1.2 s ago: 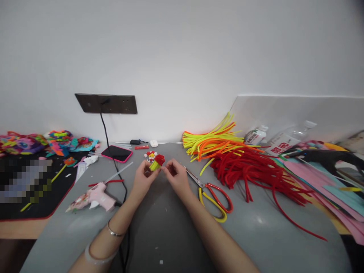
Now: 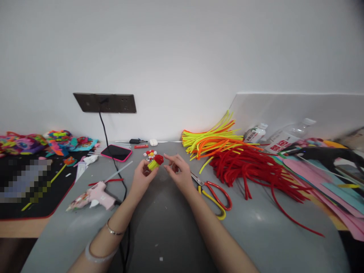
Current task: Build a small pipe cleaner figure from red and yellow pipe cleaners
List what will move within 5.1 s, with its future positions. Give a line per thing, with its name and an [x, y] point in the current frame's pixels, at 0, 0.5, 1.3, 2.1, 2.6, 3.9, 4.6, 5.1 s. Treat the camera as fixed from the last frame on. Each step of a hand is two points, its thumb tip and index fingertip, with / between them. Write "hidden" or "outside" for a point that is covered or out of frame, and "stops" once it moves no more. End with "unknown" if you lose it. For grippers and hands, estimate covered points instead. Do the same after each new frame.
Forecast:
right hand: [165, 165]/[163, 155] [167, 165]/[164, 154] [165, 166]/[164, 163] [164, 167]/[162, 163] [175, 157]/[174, 158] [179, 153]/[180, 163] [172, 158]/[174, 173] [171, 162]/[171, 165]

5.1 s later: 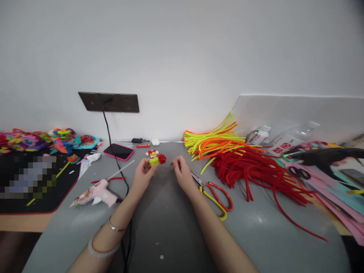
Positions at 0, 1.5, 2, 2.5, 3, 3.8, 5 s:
red and yellow pipe cleaner figure: [159, 160] [162, 162] [162, 162] [162, 163] [151, 156] stops
left hand: [159, 164]/[152, 166] [162, 168]/[155, 169] [163, 169]/[158, 166] [163, 168]/[157, 168] [151, 160]/[153, 161] stops
right hand: [173, 161]/[173, 165] [166, 165]/[172, 171] [165, 166]/[163, 164] [166, 165]/[165, 166] [167, 163]/[169, 165] [169, 164]/[173, 167] [170, 163]/[173, 167]

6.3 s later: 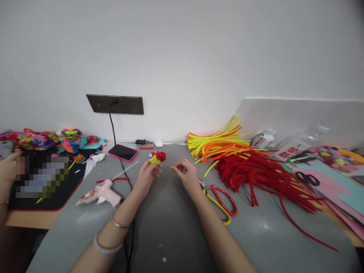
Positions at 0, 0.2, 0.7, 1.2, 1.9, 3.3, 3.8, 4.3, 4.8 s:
red and yellow pipe cleaner figure: [158, 159] [160, 159] [160, 158] [162, 159] [164, 160] [172, 161] [169, 163] [181, 155] [177, 157]
left hand: [158, 162]/[157, 162] [160, 163]/[157, 162] [160, 163]/[159, 161] [162, 164]/[163, 161] [163, 166]/[161, 163] [170, 176]/[164, 166] [170, 176]/[166, 168] [170, 176]/[165, 174] [166, 169]/[162, 171]
right hand: [172, 166]/[174, 170] [172, 168]/[170, 165] [172, 166]/[169, 167] [168, 170]/[169, 169] [169, 169]/[170, 174] [169, 166]/[166, 163] [168, 170]/[167, 164] [177, 161]/[177, 160] [175, 163]/[175, 162]

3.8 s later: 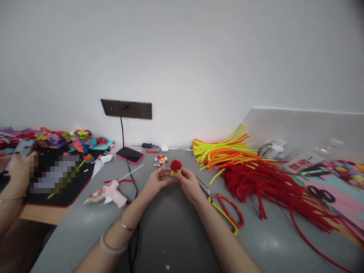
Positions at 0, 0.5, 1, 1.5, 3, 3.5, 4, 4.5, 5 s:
red and yellow pipe cleaner figure: [176, 168] [187, 160] [184, 162] [181, 162] [189, 160] [185, 163] [183, 167] stops
left hand: [176, 180]/[172, 173] [176, 180]/[171, 178] [172, 173]/[168, 175] [177, 181]/[173, 177] [164, 253]/[173, 242] [157, 271]/[170, 243] [162, 249]/[169, 256] [183, 260]/[193, 234] [170, 214]/[166, 191]
right hand: [174, 174]/[173, 168] [184, 166]/[183, 165] [182, 168]/[181, 167] [180, 169]/[178, 168] [186, 166]/[185, 165] [184, 168]/[182, 165] [182, 173]/[180, 169] [183, 176]/[182, 172] [184, 175]/[182, 172]

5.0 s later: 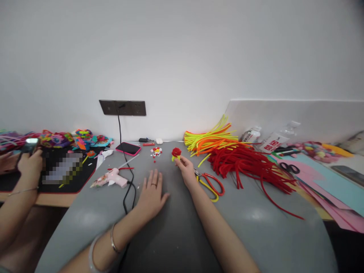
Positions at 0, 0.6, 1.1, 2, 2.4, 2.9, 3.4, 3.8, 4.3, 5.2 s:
red and yellow pipe cleaner figure: [176, 155] [176, 154] [176, 155] [175, 154] [173, 155] [170, 158] [169, 161] stops
left hand: [165, 193]/[162, 175] [160, 181]/[156, 167] [162, 191]/[155, 175] [159, 196]/[162, 193] [157, 187]/[160, 188] [168, 162]/[163, 153] [166, 162]/[162, 150] [166, 163]/[160, 151] [166, 168]/[166, 152] [167, 167]/[166, 160]
right hand: [175, 159]/[173, 158] [175, 159]/[174, 158] [175, 159]/[174, 158] [175, 159]/[172, 159] [173, 160]/[170, 161] [169, 164]/[168, 165] [166, 167]/[168, 165] [166, 166]/[169, 166] [167, 166]/[171, 165] [168, 165]/[170, 160]

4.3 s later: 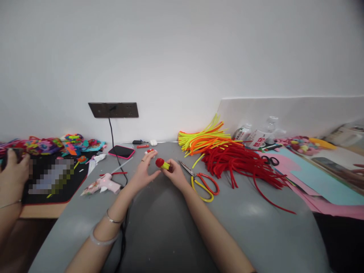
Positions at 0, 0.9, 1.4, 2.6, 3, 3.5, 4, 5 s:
red and yellow pipe cleaner figure: [163, 164] [161, 165] [161, 165] [165, 160] [169, 157] [165, 163] [164, 168] [162, 168]
single long red pipe cleaner: [267, 200] [267, 200] [267, 200] [267, 200] [267, 200] [267, 200] [267, 200] [260, 194]
left hand: [160, 170]/[159, 154] [160, 170]/[160, 162] [153, 166]/[157, 160] [153, 165]/[154, 165] [156, 169]/[155, 170] [153, 165]/[153, 169] [153, 165]/[151, 169] [153, 168]/[151, 165]
right hand: [161, 168]/[165, 167] [162, 167]/[164, 162] [164, 166]/[165, 161] [168, 161]/[169, 157] [170, 161]/[173, 160] [163, 168]/[164, 163] [162, 172]/[166, 169] [261, 193]/[262, 194]

